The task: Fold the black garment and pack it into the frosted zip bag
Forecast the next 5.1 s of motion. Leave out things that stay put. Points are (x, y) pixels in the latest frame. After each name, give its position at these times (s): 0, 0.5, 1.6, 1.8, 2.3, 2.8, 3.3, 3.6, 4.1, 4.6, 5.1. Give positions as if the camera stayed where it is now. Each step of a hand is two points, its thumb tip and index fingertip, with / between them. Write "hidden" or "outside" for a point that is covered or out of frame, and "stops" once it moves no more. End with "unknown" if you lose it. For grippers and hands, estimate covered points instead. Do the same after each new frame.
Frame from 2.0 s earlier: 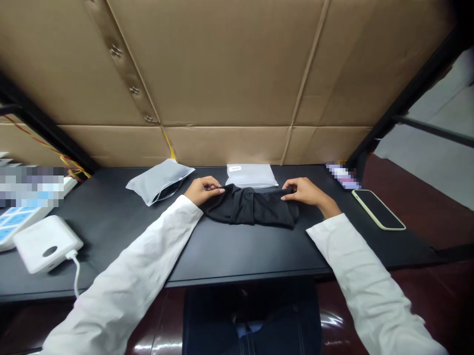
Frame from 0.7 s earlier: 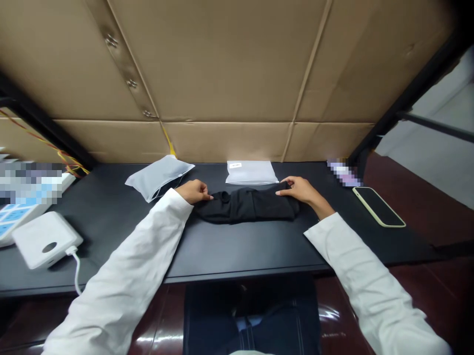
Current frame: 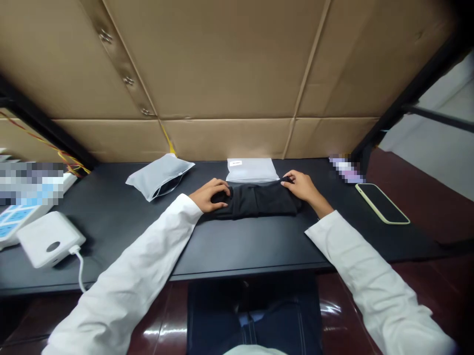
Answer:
black garment: (253, 200) (254, 199) (270, 198) (270, 198) (268, 203) (264, 217) (254, 210) (258, 200) (261, 210) stops
left hand: (227, 205)/(229, 197) (226, 200)/(219, 188) (248, 194)/(244, 191) (251, 191)/(246, 188) (255, 212)/(259, 197) (232, 209)/(254, 200) (256, 228)/(259, 212) (254, 205)/(240, 217) (260, 209)/(254, 194) (255, 196)/(250, 198) (257, 199)/(250, 205)
right hand: (282, 183)/(282, 179) (278, 188)/(283, 183) (239, 224)/(238, 205) (240, 227)/(236, 205) (283, 180)/(281, 180) (283, 219)/(263, 203) (271, 212)/(259, 198) (263, 194)/(267, 192) (268, 205)/(260, 187) (273, 211)/(266, 193) (273, 200)/(278, 199)

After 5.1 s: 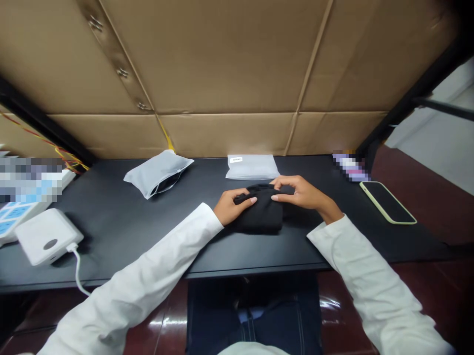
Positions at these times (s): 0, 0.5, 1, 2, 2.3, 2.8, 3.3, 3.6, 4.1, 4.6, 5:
black garment: (261, 210) (260, 212) (262, 239) (289, 153) (293, 160) (257, 180) (252, 189) (257, 183) (257, 178) (256, 172) (251, 167)
frosted zip bag with white label: (253, 167) (253, 167) (253, 167) (252, 167) (252, 167) (248, 156) (257, 162) (254, 160) (256, 163) (253, 166) (249, 167)
left hand: (257, 198)/(250, 204) (255, 198)/(248, 187) (267, 218)/(264, 210) (241, 177)/(242, 180) (243, 174)/(245, 175) (245, 176)/(254, 170) (248, 179)/(252, 163) (245, 178)/(261, 164) (247, 179)/(264, 165) (243, 178)/(247, 180) (236, 178)/(241, 179)
right hand: (274, 199)/(278, 198) (268, 200)/(265, 185) (265, 231)/(261, 218) (291, 162)/(293, 161) (291, 166)/(296, 168) (269, 185)/(261, 173) (258, 185)/(247, 183) (264, 175)/(256, 170) (253, 175)/(250, 165) (258, 180)/(256, 174) (270, 183)/(265, 171)

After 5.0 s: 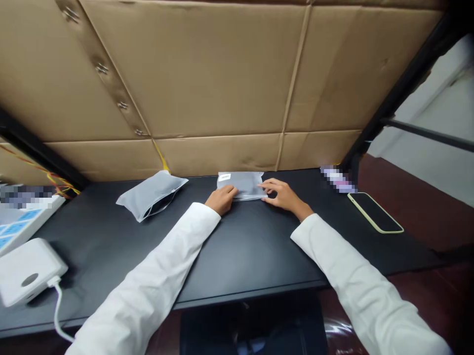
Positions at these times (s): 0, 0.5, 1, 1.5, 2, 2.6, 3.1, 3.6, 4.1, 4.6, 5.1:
black garment: (244, 184) (235, 180) (230, 183) (231, 183) (236, 180) (249, 178) stops
frosted zip bag with white label: (242, 184) (233, 181) (228, 184) (231, 185) (235, 181) (249, 178) (248, 182) stops
left hand: (230, 196)/(235, 196) (246, 201)/(247, 193) (247, 198)/(247, 198) (243, 199)/(245, 199) (241, 194)/(247, 191) (224, 188)/(227, 188) (206, 191)/(205, 184) (207, 191)/(205, 184) (221, 195)/(221, 195) (227, 197)/(225, 203) (228, 199)/(227, 205)
right hand: (263, 199)/(258, 188) (260, 189)/(254, 188) (252, 195)/(248, 198) (249, 198)/(245, 201) (253, 190)/(250, 193) (277, 179)/(277, 178) (284, 185)/(283, 178) (284, 185)/(284, 177) (282, 186)/(281, 179) (277, 182)/(274, 176) (233, 200)/(231, 201)

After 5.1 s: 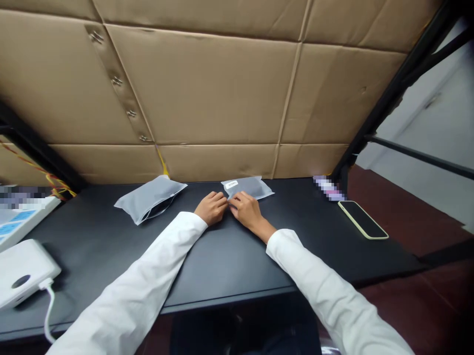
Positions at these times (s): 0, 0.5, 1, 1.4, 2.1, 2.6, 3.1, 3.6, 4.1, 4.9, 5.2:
black garment: (248, 187) (247, 191) (250, 191) (246, 196) (249, 199) (265, 231) (263, 219) (248, 232) (242, 230) (246, 251) (237, 237)
left hand: (226, 205)/(224, 210) (230, 209)/(225, 216) (228, 203)/(223, 210) (226, 204)/(230, 200) (239, 205)/(243, 199) (257, 239)/(256, 228) (260, 223)/(260, 215) (223, 207)/(229, 206) unknown
right hand: (230, 205)/(229, 207) (244, 206)/(245, 210) (280, 195)/(280, 199) (264, 202)/(263, 202) (260, 204)/(260, 204) (269, 196)/(268, 195) (271, 192)/(275, 186) (268, 203)/(272, 205) (272, 217)/(273, 210) (300, 245)/(291, 236) (271, 218)/(269, 217)

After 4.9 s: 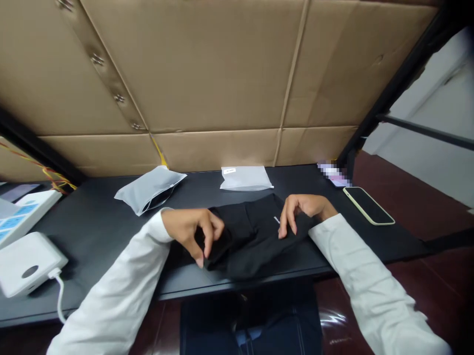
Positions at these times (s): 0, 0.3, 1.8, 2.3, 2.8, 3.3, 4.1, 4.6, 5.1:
black garment: (248, 239) (239, 225) (237, 211) (237, 210) (238, 210) (240, 217) (254, 218) (256, 227) (261, 234)
left hand: (204, 270)/(209, 259) (218, 222)/(211, 221) (202, 198)/(198, 196) (200, 192)/(197, 197) (201, 194)/(188, 200) (205, 189)/(203, 182) (244, 228)/(238, 235) (253, 215)/(245, 214) (251, 203)/(250, 204)
right hand: (304, 232)/(295, 224) (273, 206)/(271, 204) (264, 198)/(268, 197) (267, 193)/(271, 199) (267, 195)/(275, 202) (259, 216)/(258, 205) (253, 206)/(261, 206) (256, 213)/(250, 201) (251, 230)/(246, 215)

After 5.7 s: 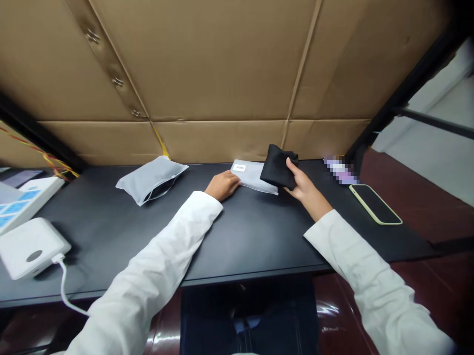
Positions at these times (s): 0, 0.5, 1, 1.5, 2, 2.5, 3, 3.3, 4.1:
black garment: (278, 168) (247, 198) (252, 190) (255, 184) (251, 182) (252, 175) (242, 178) (242, 178) (250, 166)
frosted zip bag with white label: (252, 176) (266, 175) (245, 170) (251, 168) (253, 170) (247, 174) (237, 177) (238, 177) (249, 166)
left hand: (240, 182)/(238, 185) (247, 189)/(251, 183) (233, 185)/(248, 171) (245, 182)/(254, 175) (241, 184)/(253, 176) (242, 186)/(248, 184) (229, 185)/(233, 189) (231, 192)/(236, 192) (226, 176)/(226, 179)
right hand: (283, 160)/(277, 163) (259, 205)/(247, 205) (266, 186)/(248, 181) (266, 182)/(258, 172) (259, 187)/(249, 178) (269, 180)/(268, 177) (261, 190)/(252, 186) (257, 191)/(250, 192) (275, 168)/(276, 170)

